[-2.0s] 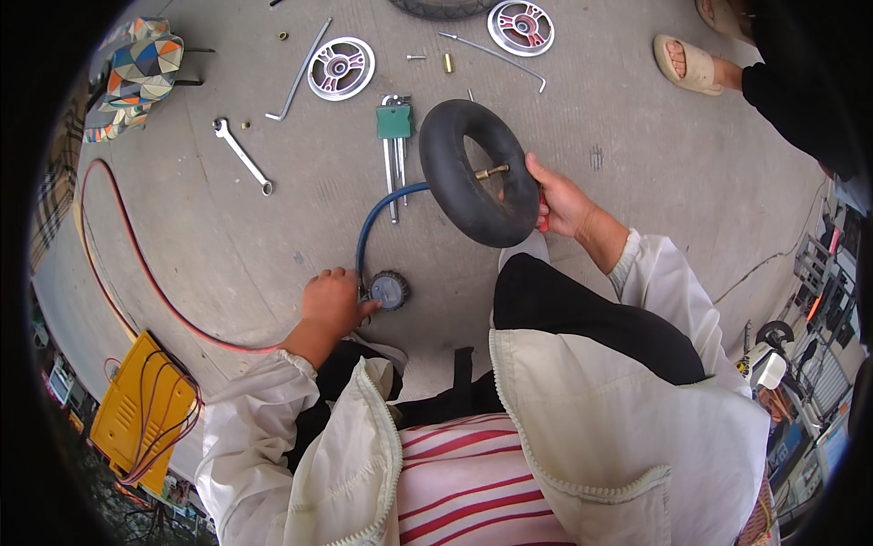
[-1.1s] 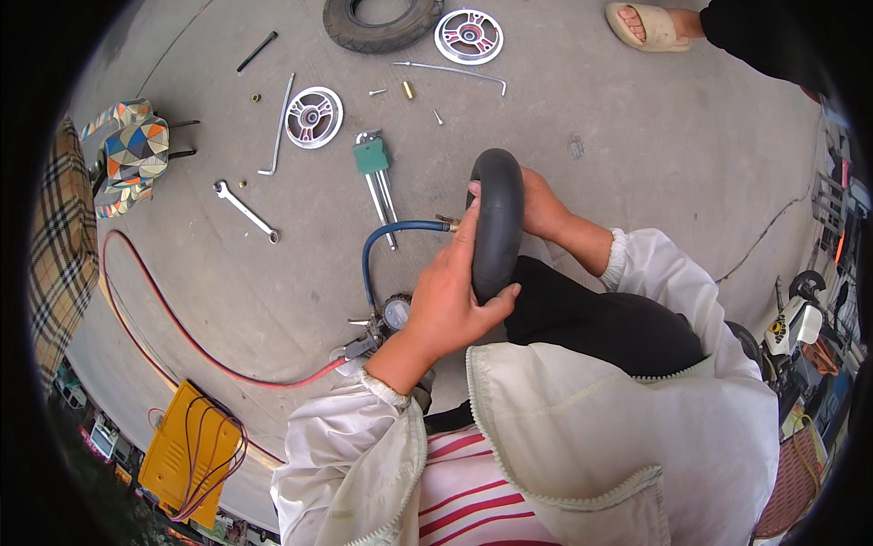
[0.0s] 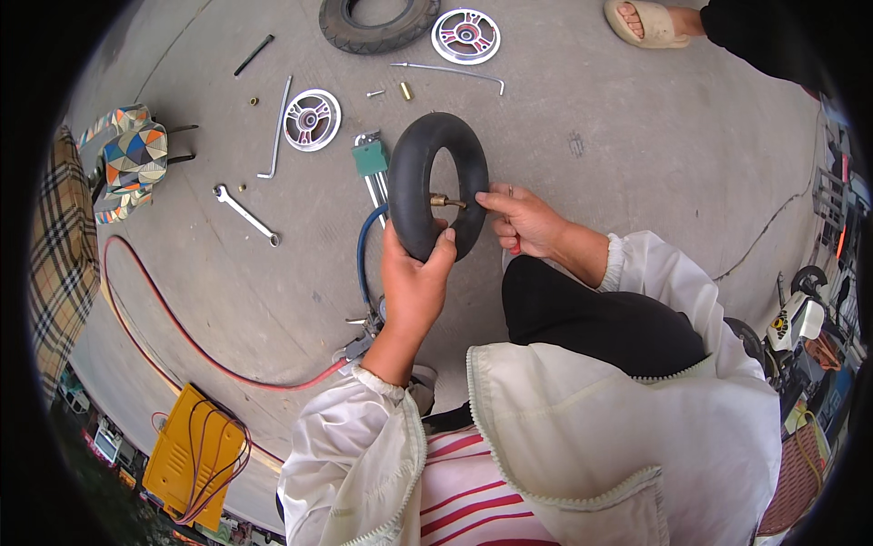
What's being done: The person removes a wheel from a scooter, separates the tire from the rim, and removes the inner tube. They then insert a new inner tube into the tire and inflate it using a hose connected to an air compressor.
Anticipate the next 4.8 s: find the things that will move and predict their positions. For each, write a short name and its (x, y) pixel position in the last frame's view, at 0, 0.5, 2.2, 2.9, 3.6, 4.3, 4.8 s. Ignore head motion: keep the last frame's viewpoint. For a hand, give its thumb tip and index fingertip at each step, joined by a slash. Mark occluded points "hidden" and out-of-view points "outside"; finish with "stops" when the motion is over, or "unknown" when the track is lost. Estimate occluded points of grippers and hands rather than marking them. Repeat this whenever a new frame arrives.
black rubber inner tube: (416, 188) (414, 195) (359, 217) (366, 217) (387, 203) (376, 210) (397, 225)
tire inflator with pressure gauge and blue hose: (372, 311) (372, 311) (400, 308) (400, 309) (389, 307) (397, 308) (400, 308)
small red-handled tool: hidden (521, 238) (491, 232) (490, 233) (496, 225) (491, 242) (494, 255)
left hand: (451, 231)/(426, 211) (416, 245)/(424, 208) (425, 207)/(421, 195) (421, 197)/(413, 189) (411, 204)/(411, 188) (423, 204)/(414, 186) (442, 214)/(432, 202)
right hand: (480, 193)/(483, 202) (492, 191)/(496, 191) (453, 178)/(452, 188) (465, 174)/(456, 202) (458, 166)/(454, 188) (444, 176)/(443, 205) (453, 193)/(447, 215)

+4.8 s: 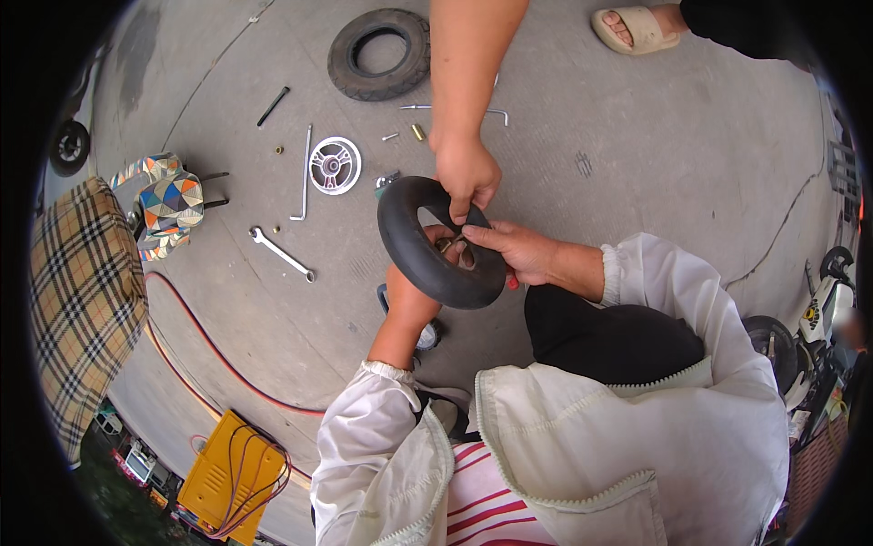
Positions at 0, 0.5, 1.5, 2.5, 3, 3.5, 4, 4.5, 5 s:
black rubber inner tube: (420, 259) (414, 251) (426, 235) (423, 235) (415, 236) (409, 234) (405, 235) (419, 238) (439, 225)
small red-handled tool: (511, 280) (513, 271) (519, 257) (518, 258) (518, 258) (517, 257) (518, 255) (521, 254) (525, 254)
left hand: (460, 246)/(451, 235) (458, 239)/(450, 231) (405, 372)/(385, 351) (397, 358)/(393, 344) (397, 355)/(395, 343) (398, 354)/(395, 344) (399, 349)/(395, 337) (450, 227)/(443, 213) (443, 239)/(442, 225)
right hand: (468, 226)/(466, 246) (477, 230)/(478, 246) (482, 217)/(484, 225) (480, 218)/(485, 224) (480, 217)/(486, 228) (479, 213)/(486, 227) (479, 214)/(486, 228) (486, 216)/(488, 225) (493, 213)/(487, 232)

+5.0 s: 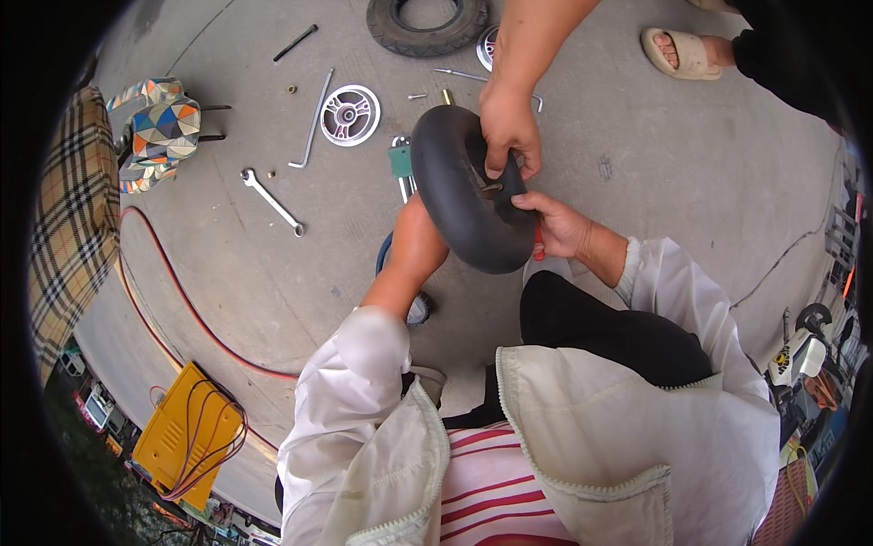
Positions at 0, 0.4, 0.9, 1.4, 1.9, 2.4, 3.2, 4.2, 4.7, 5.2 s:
black rubber inner tube: (454, 198) (461, 198) (454, 204) (446, 208) (452, 212) (447, 211) (453, 209) (572, 170) (579, 167) (564, 187)
tire inflator with pressure gauge and blue hose: (416, 308) (420, 306) (428, 305) (396, 266) (395, 270) (397, 272) (394, 272) (409, 302) stops
small red-handled tool: (539, 244) (543, 240) (545, 239) (543, 242) (547, 242) (552, 247) (546, 263) (547, 279) stops
left hand: (454, 213)/(456, 199) (463, 209)/(465, 193) (488, 204)/(482, 193) (494, 205)/(486, 195) (489, 209)/(483, 204) (494, 207)/(484, 198) (492, 208)/(479, 199) (508, 204)/(469, 188) (505, 197)/(468, 180) (508, 204)/(494, 188)
right hand: (515, 197)/(503, 215) (519, 199)/(506, 214) (515, 200)/(505, 213) (517, 202)/(503, 212) (517, 202)/(507, 210) (520, 202)/(507, 217) (516, 213)/(507, 228) (540, 200)/(511, 222) (536, 199)/(506, 217) (535, 220)/(505, 218)

